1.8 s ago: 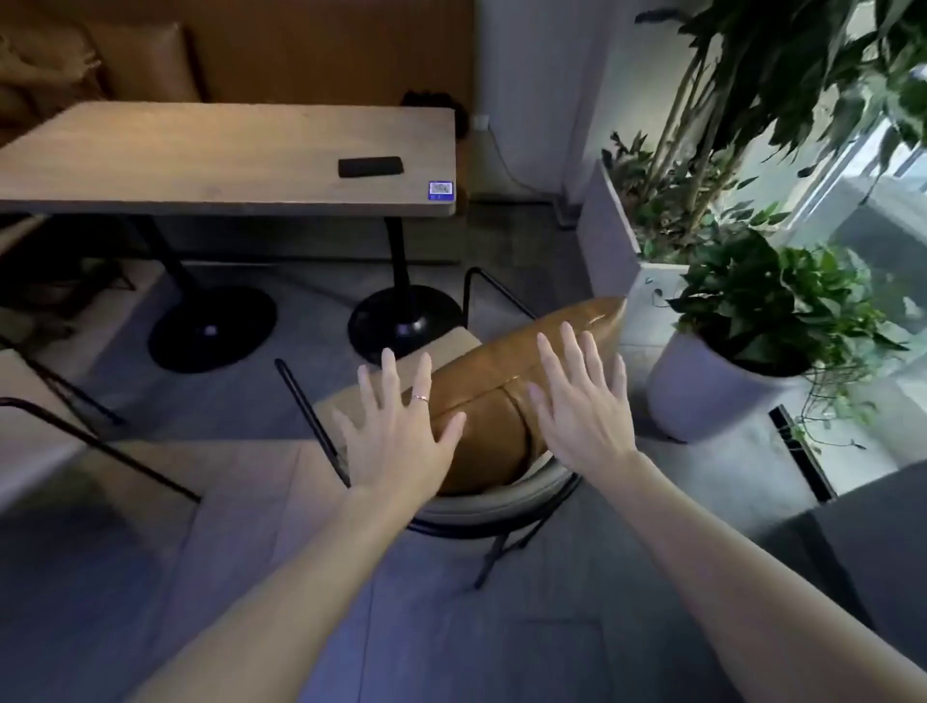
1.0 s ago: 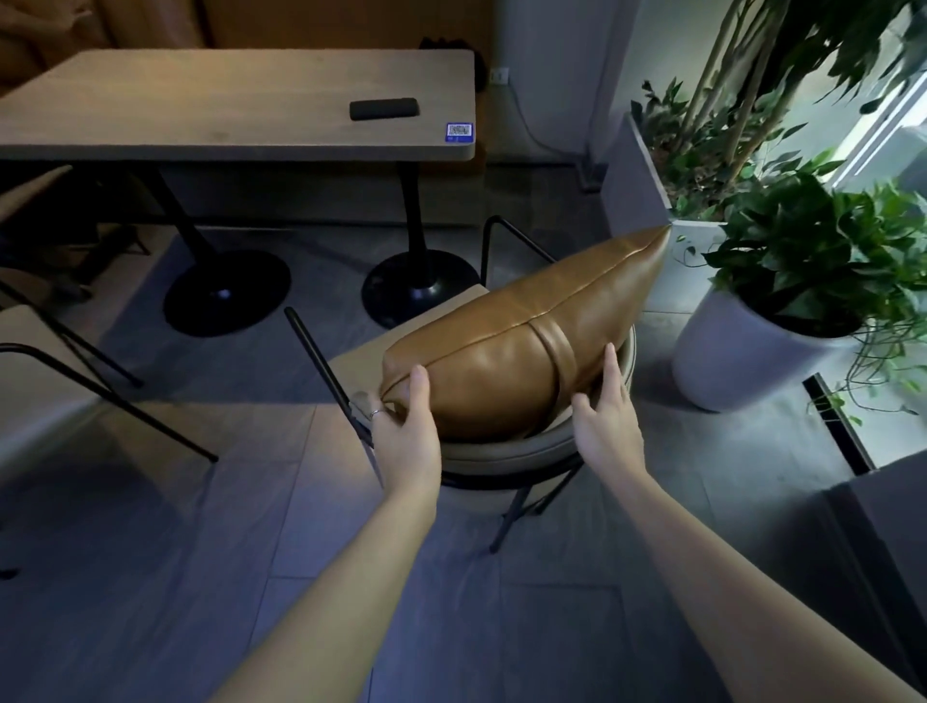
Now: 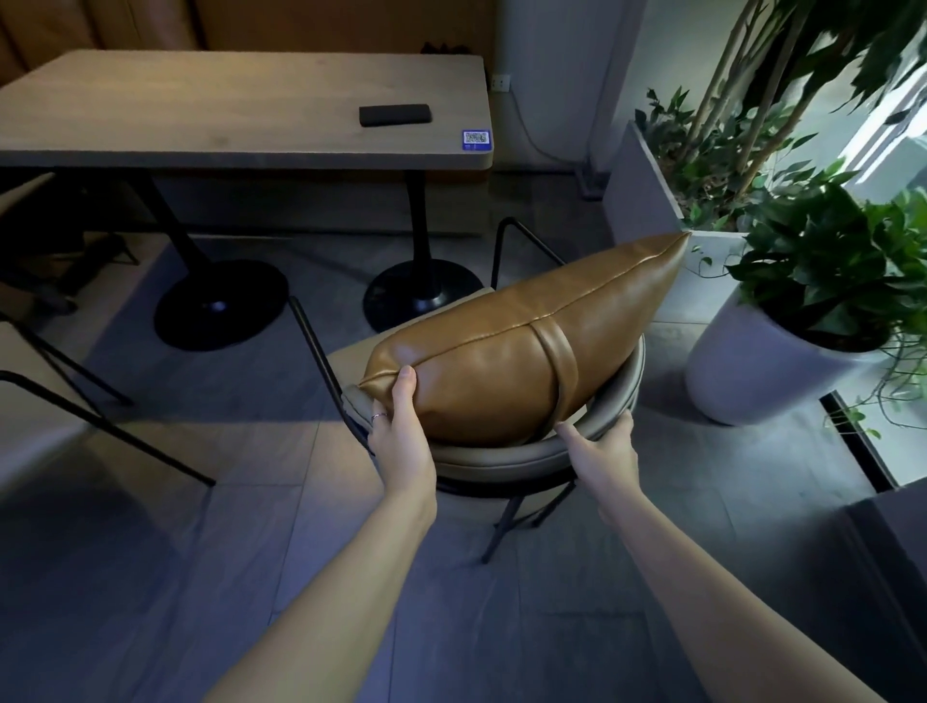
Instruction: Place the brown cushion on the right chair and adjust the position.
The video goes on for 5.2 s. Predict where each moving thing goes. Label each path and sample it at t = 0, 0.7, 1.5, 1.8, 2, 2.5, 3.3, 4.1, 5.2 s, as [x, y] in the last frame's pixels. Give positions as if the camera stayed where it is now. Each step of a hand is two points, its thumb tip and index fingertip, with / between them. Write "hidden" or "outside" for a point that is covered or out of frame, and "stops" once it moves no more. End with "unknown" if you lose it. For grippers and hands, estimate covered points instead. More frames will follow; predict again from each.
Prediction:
brown leather cushion: [521, 349] [426, 305] [397, 283] [377, 262] [368, 252] [370, 253] [356, 226] [345, 216] [329, 213]
beige chair with black metal frame: [478, 435] [400, 386] [380, 363] [363, 340] [358, 332] [366, 333] [361, 311] [384, 313] [365, 313]
left hand: [405, 370]/[395, 384] [302, 296]/[316, 319] [276, 260]/[291, 281] [259, 227]/[280, 251] [258, 213]/[270, 245] [299, 233]/[293, 287] [294, 225]/[236, 233] [491, 215]/[469, 163] [459, 219]/[451, 190]
right hand: [557, 419]/[617, 408] [464, 383]/[535, 387] [420, 352]/[489, 370] [383, 327]/[453, 352] [372, 318]/[442, 339] [400, 315]/[478, 315] [388, 293]/[458, 300] [429, 273]/[472, 302] [411, 279]/[433, 310]

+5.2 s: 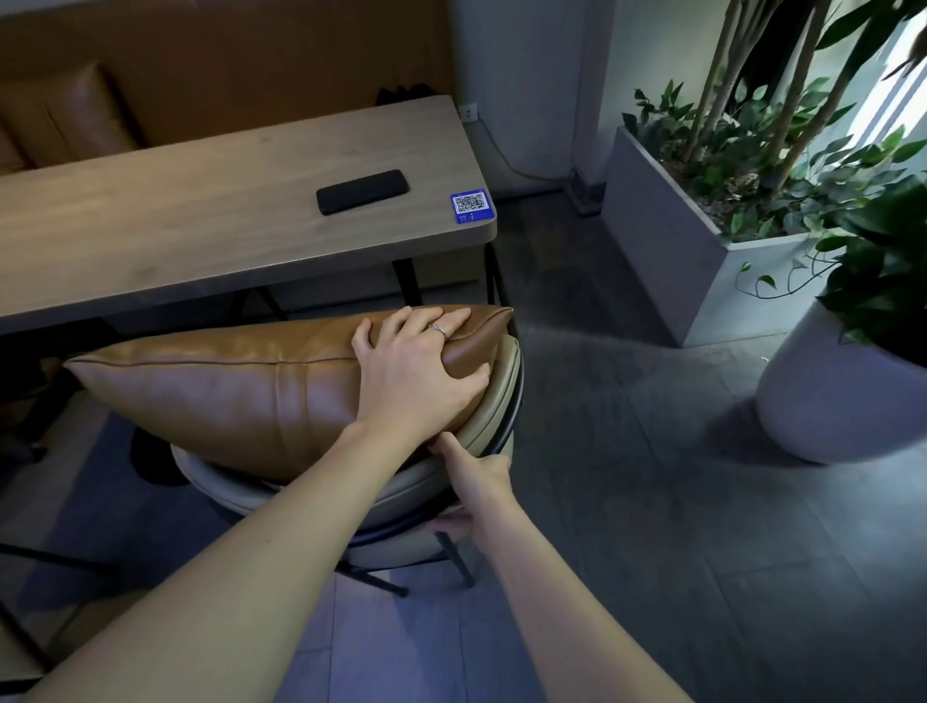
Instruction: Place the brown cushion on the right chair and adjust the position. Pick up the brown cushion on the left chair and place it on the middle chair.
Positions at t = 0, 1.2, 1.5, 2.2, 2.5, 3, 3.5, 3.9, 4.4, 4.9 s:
brown leather cushion: [290, 388] [303, 391] [303, 392] [312, 388] [345, 385] [386, 366] stops
beige chair with black metal frame: [369, 486] [377, 487] [377, 488] [388, 479] [404, 469] [415, 424] stops
left hand: [485, 357]/[461, 309] [503, 345]/[476, 298] [503, 347]/[475, 298] [469, 387]/[448, 306] [367, 415]/[354, 351] unknown
right hand: [427, 441]/[463, 460] [446, 443]/[490, 451] [450, 445]/[531, 414] [454, 439]/[508, 446] [432, 414]/[478, 421] unknown

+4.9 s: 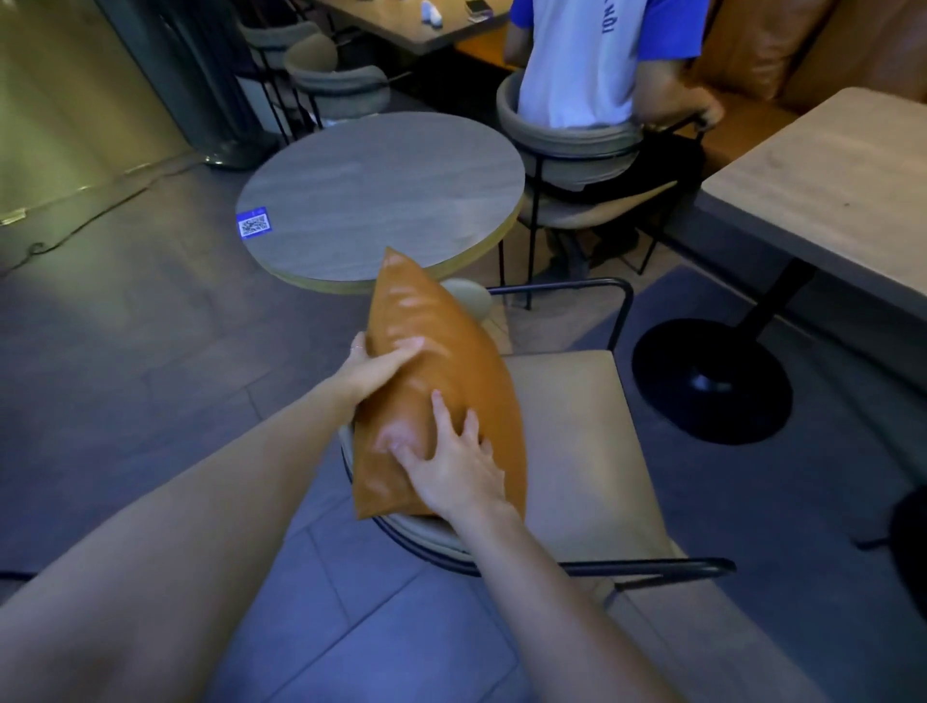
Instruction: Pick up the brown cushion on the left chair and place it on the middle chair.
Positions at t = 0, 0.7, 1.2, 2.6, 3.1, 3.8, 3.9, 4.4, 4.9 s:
brown leather cushion: [435, 394] [439, 403] [445, 401] [465, 411] [482, 412] [555, 423] [560, 420] [571, 414] [627, 412]
beige chair with black metal frame: [514, 442] [526, 455] [518, 453] [525, 459] [527, 462] [586, 456] [589, 454] [591, 454] [619, 443]
left hand: [428, 340]/[359, 334] [432, 322]/[380, 310] [429, 323]/[381, 318] [412, 331]/[388, 324] [423, 333]/[391, 325] [511, 341]/[453, 348] [516, 340]/[459, 347] [513, 333]/[484, 342] [561, 336]/[523, 344]
right hand: [392, 437]/[437, 389] [392, 435]/[431, 391] [391, 431]/[429, 392] [434, 459]/[468, 466] [457, 523]/[497, 558] [613, 513]/[651, 525] [607, 513]/[643, 539] [547, 476]/[613, 509] [640, 486]/[670, 485]

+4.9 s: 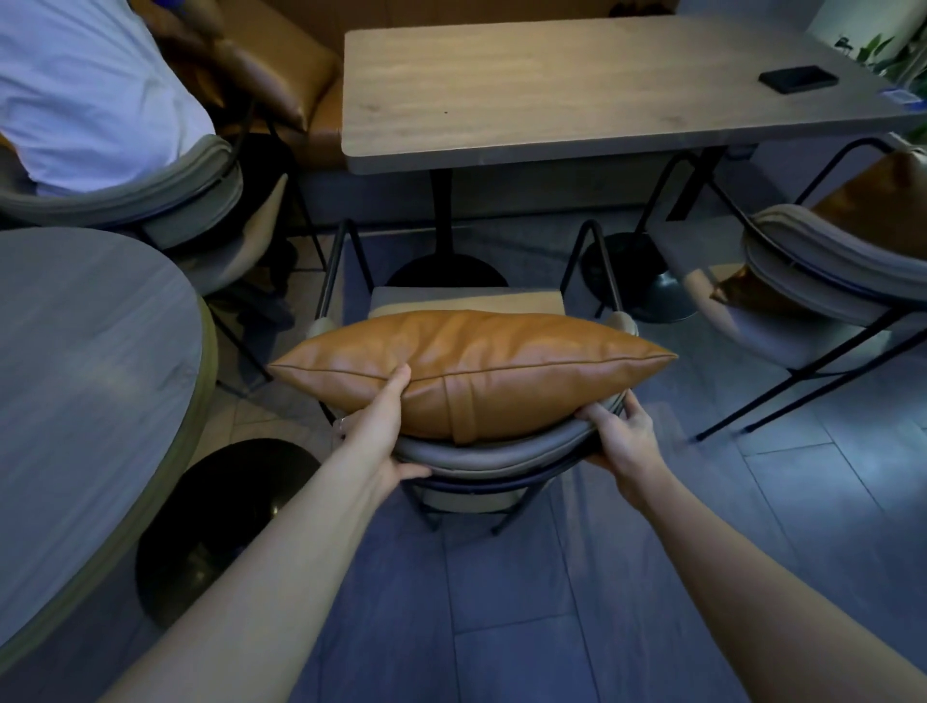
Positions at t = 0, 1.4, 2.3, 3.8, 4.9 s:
brown leather cushion: [471, 371] [491, 288] [492, 288] [522, 282] [529, 292]
beige chair with black metal frame: [471, 399] [471, 342] [471, 348] [484, 343] [497, 352]
left hand: [413, 364]/[368, 408] [433, 282]/[387, 336] [418, 290]/[391, 333] [435, 313]/[404, 322] [442, 320]/[415, 333]
right hand: [578, 407]/[587, 384] [551, 333]/[561, 334] [552, 329]/[571, 333] [474, 339]/[539, 363] [474, 349]/[508, 367]

